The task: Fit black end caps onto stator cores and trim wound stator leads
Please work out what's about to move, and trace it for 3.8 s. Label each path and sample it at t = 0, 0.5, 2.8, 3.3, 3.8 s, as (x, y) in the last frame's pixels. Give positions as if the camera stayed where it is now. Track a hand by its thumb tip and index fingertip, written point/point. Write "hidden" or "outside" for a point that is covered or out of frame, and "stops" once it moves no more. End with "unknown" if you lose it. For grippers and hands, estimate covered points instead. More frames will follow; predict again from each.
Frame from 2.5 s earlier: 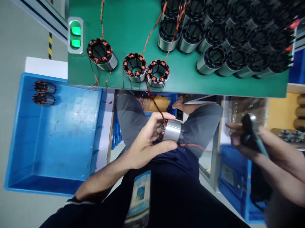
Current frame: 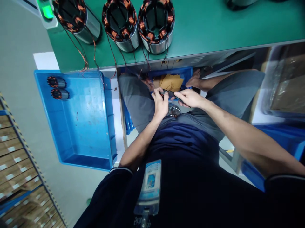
copper-wound steel stator: (163, 99) (160, 93) hidden (173, 109) (170, 109)
teal-handled snips: (176, 98) (176, 85) (200, 119) (201, 119) (194, 113)
right hand: (171, 94)/(175, 103) (168, 88)/(171, 93) (195, 119)/(179, 103) (198, 120)/(182, 103) (192, 115)/(177, 100)

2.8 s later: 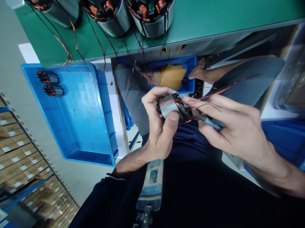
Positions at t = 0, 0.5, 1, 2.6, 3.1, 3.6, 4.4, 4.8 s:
copper-wound steel stator: hidden (174, 109) (171, 108) (114, 113) (59, 106) (50, 104) (56, 102) (56, 102)
copper-wound steel stator: (57, 9) (57, 9) (57, 9) (57, 9) (57, 9) (57, 9) outside (162, 124)
teal-handled snips: (206, 120) (207, 120) (198, 112) hidden hidden hidden (193, 117) hidden

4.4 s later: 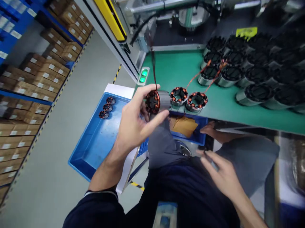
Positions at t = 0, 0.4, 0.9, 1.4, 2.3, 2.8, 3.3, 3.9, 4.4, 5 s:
copper-wound steel stator: (157, 102) (196, 150) (196, 142) (192, 139) (183, 132) (180, 131) (195, 150) (193, 147) (195, 151) (193, 148)
teal-handled snips: (209, 158) (246, 163) (235, 149) (211, 163) (193, 139) (190, 131) (215, 158) (216, 165) (217, 168) (210, 158)
left hand: (167, 115)/(160, 89) (199, 165)/(205, 144) (195, 150)/(189, 145) (195, 148)/(186, 142) (188, 132)/(182, 133) (185, 131)/(181, 130) (188, 152)/(194, 135) (197, 152)/(197, 139) (199, 157)/(201, 144) (193, 144)/(194, 140)
right hand: (201, 160)/(193, 151) (204, 150)/(207, 150) (205, 148)/(204, 151) (204, 165)/(195, 152) (191, 137)/(189, 145) (183, 131)/(183, 133) (195, 164)/(201, 160) (213, 166)/(202, 150) (211, 166)/(203, 152) (208, 159)/(199, 141)

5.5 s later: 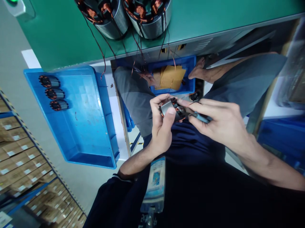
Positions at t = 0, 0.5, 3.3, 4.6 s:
copper-wound steel stator: (172, 111) (174, 110) (62, 116) (62, 116)
copper-wound steel stator: (103, 15) (103, 15) (103, 15) (186, 117)
teal-handled snips: (195, 115) (195, 111) (177, 113) hidden
right hand: (190, 113)/(179, 103) (191, 113)/(179, 96) (176, 115)/(170, 108) (215, 124)/(219, 99)

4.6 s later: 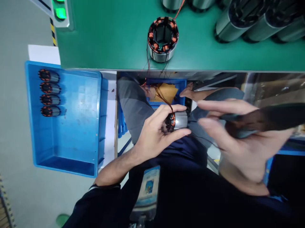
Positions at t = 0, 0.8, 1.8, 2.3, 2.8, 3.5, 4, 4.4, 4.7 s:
copper-wound steel stator: (176, 121) (174, 119) (165, 114) (160, 112) (159, 111) (153, 99) (168, 119) (165, 116) (164, 117)
teal-handled snips: (260, 120) (218, 101) (185, 126) (184, 127) (179, 119) (168, 95) (188, 118) (194, 123) (192, 126)
left hand: (192, 135)/(186, 111) (182, 131)/(177, 110) unknown
right hand: (194, 123)/(196, 106) (185, 111)/(187, 118) (182, 132)/(172, 121) (181, 134)/(170, 123) (175, 119)/(175, 126) (161, 95)/(162, 101) (174, 127)/(177, 124) (187, 125)/(182, 117) (189, 128)/(182, 120)

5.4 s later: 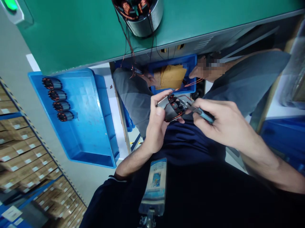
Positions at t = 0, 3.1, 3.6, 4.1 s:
copper-wound steel stator: (170, 108) (65, 132) (65, 128) (60, 123)
left hand: (164, 109)/(172, 93) (70, 124)/(60, 123) (69, 125)/(59, 124) (64, 112)/(23, 112)

